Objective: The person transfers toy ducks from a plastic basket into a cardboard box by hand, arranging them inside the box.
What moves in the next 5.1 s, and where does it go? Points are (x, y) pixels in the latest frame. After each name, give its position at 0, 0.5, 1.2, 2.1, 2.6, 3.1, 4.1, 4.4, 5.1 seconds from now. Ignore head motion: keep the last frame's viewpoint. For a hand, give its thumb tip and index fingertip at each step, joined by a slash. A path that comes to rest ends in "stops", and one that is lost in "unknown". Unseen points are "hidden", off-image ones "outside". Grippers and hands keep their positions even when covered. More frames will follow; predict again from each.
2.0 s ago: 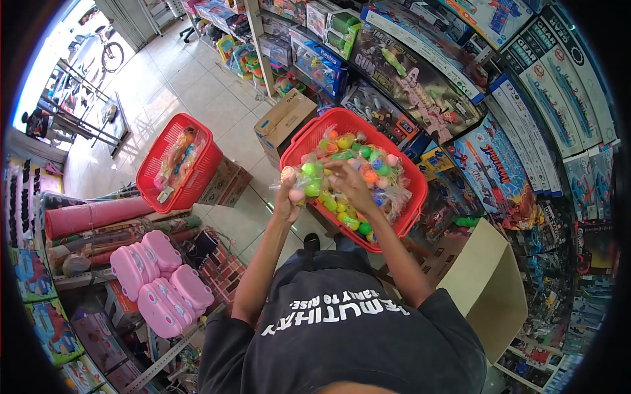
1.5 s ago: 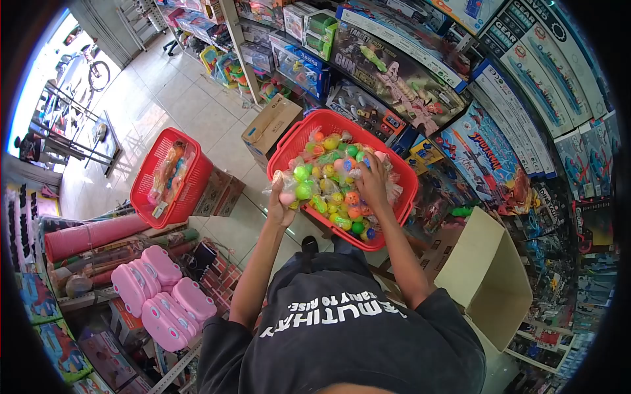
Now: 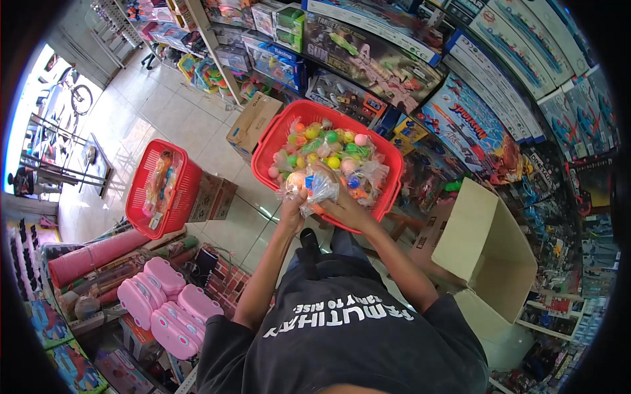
bag of pink toy ducks: (295, 182) (303, 248) (334, 362) hidden hidden hidden (484, 345) (490, 339) (498, 337)
bag of lime green toy ducks: hidden hidden hidden hidden hidden (498, 330) (484, 322) (495, 316) (501, 319)
bag of green toy ducks: (326, 182) (341, 243) (351, 353) (462, 358) (500, 345) (521, 315) (454, 285) (463, 289) (463, 289)
bag of orange toy ducks: (314, 195) (336, 268) (360, 368) (461, 370) (494, 356) (497, 347) (491, 336) (499, 331) (524, 318)
left hand: (301, 189)/(307, 176) (302, 262)/(310, 232) (337, 370)/(334, 345) (451, 375)/(447, 353) (487, 362)/(488, 344) (487, 356)/(489, 336) (482, 358)/(479, 338) (488, 350)/(488, 328) (501, 341)/(494, 329)
right hand: (319, 204)/(316, 169) (353, 259)/(330, 230) (356, 364)/(341, 353) (460, 363)/(459, 359) (504, 343)/(503, 342) (526, 311)/(526, 308) (454, 281)/(446, 282) (480, 294)/(474, 293) (523, 312)/(521, 309)

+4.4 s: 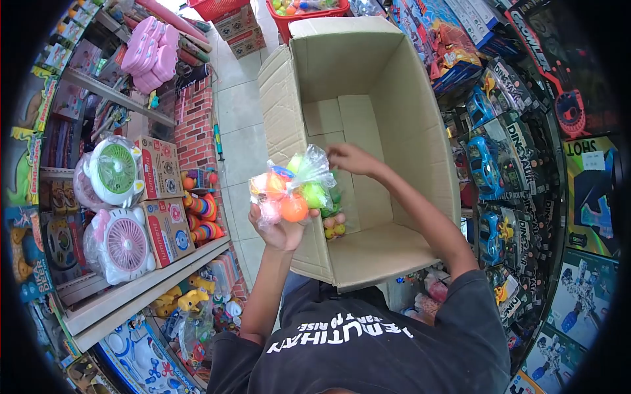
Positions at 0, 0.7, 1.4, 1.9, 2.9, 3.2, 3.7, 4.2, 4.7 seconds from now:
bag of pink toy ducks: (263, 200) (270, 198) (252, 197) (256, 194) (237, 168) (234, 148) (247, 146) (264, 154) (254, 147)
bag of yellow toy ducks: hidden (294, 202) (277, 192) (282, 193) (263, 168) (256, 146) (270, 144) (293, 154) (280, 144)
bag of lime green toy ducks: (309, 181) (308, 179) (289, 173) (296, 172) (341, 129) (317, 153) (316, 158) stops
bag of orange toy ducks: (286, 197) (330, 149) (319, 166) (323, 171) stops
left hand: (240, 206)/(278, 174) (263, 203)/(279, 171) (239, 201)/(256, 170) (241, 198)/(263, 165) (222, 169)/(248, 142) (221, 144)/(247, 123) (236, 143)/(260, 120) (251, 156)/(284, 123) (247, 152)/(272, 113)
right hand: (328, 163)/(324, 160) (338, 143)/(339, 130) (321, 171)/(321, 163) (329, 149)/(324, 144) (339, 140)/(334, 123) (322, 157)/(318, 146) (323, 161)/(320, 153) (328, 129)/(330, 129) (280, 159)/(289, 138)

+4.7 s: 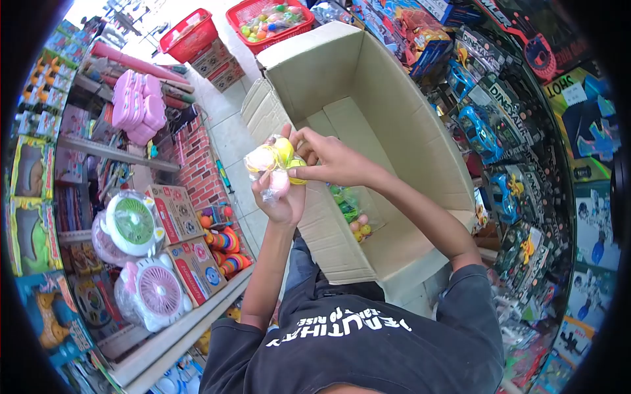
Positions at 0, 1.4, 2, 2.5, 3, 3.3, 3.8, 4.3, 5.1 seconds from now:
bag of pink toy ducks: (268, 169) (297, 76) (340, 110) (326, 131) (321, 146) (317, 149) (308, 140) hidden hidden
bag of yellow toy ducks: (291, 162) (324, 156) (320, 156) (320, 156) (320, 156) (320, 156) (320, 156) hidden hidden
left hand: (264, 175)/(276, 135) (284, 53)/(311, 67) (340, 106)/(346, 96) (321, 128)/(326, 125) (301, 145)/(310, 146) (300, 150)/(308, 149) (311, 133)/(317, 131) (220, 168)/(229, 160) (214, 208)/(217, 210)
right hand: (294, 175)/(296, 154) (329, 161)/(322, 153) (348, 98)/(337, 98) (330, 123)/(332, 119) (322, 147)/(329, 137) (321, 150)/(328, 141) (336, 122)/(340, 116) (253, 200)/(258, 187) (269, 201)/(274, 201)

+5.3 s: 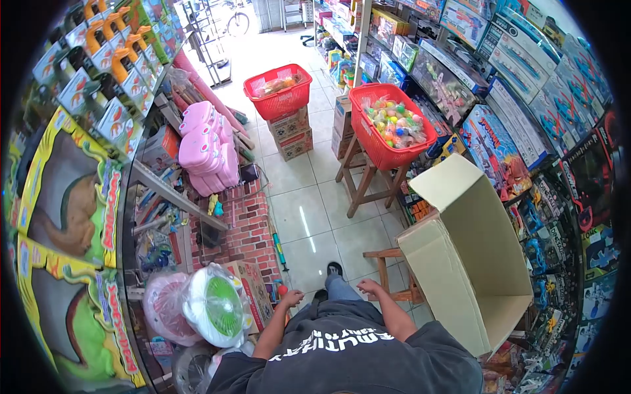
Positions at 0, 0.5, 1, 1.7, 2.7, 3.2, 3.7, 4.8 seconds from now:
bag of yellow toy ducks: hidden hidden (368, 108) (362, 96) (347, 91) (350, 93) (357, 92) (352, 95)
bag of yellow toy ducks: hidden hidden hidden hidden (375, 119) (376, 120) (382, 106) (355, 93)
left hand: (304, 294)/(303, 294) (304, 234)/(303, 237) (333, 125)/(335, 126) (358, 95)/(360, 94) (348, 92)/(347, 91) (349, 90)/(350, 93) (355, 88)/(359, 91) (349, 89)/(358, 95)
right hand: (354, 286)/(356, 287) (335, 219)/(337, 222) (357, 124)/(355, 126) (379, 112)/(383, 113) (369, 121)/(372, 118) (371, 120)/(375, 118) (384, 104)/(387, 107) (374, 113)/(375, 112)

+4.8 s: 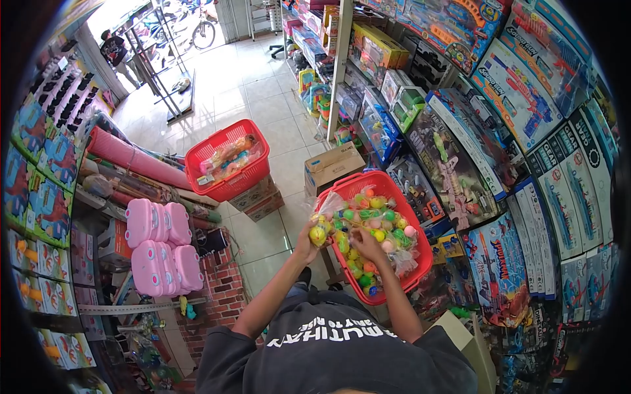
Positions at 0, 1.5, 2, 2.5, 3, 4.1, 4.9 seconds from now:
bag of yellow toy ducks: (343, 240) (352, 223) (329, 223) (332, 226) (327, 222) (331, 226) hidden
bag of yellow toy ducks: hidden hidden hidden hidden (356, 251) (358, 232) (335, 226)
right hand: (352, 236)/(353, 229) (354, 219)/(357, 214) (326, 232)/(335, 221) (336, 230)/(341, 221) (349, 255)/(352, 244) (365, 234)/(367, 230) (335, 230)/(345, 215)

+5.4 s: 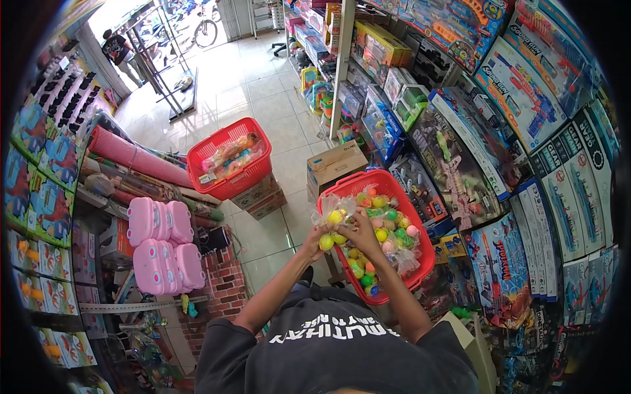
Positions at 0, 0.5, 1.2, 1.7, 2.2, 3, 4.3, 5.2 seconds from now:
bag of yellow toy ducks: (326, 240) (315, 239) (307, 243) (310, 248) (314, 250) (314, 252) (313, 261) (239, 318)
bag of yellow toy ducks: hidden (334, 221) (327, 224) (330, 229) (334, 231) (334, 233) (333, 239) hidden
bag of yellow toy ducks: (337, 225) (321, 224) (314, 228) (317, 232) (322, 234) (322, 236) (320, 244) (241, 305)
bag of yellow toy ducks: hidden hidden (367, 239) (368, 246) (373, 249) (375, 238) (364, 232) (256, 301)
left hand: (329, 224)/(337, 219) (309, 219)/(326, 212) (300, 223)/(323, 214) (303, 229)/(324, 219) (309, 231)/(328, 223) (309, 234)/(326, 225) (305, 240)/(324, 231) (226, 302)/(244, 290)
right hand: (337, 228)/(342, 214) (342, 223)/(341, 217) (360, 255)/(364, 241) (363, 252)/(370, 240) (376, 246)/(378, 241) (379, 243)/(378, 238) (368, 232)/(359, 219) (255, 311)/(256, 295)

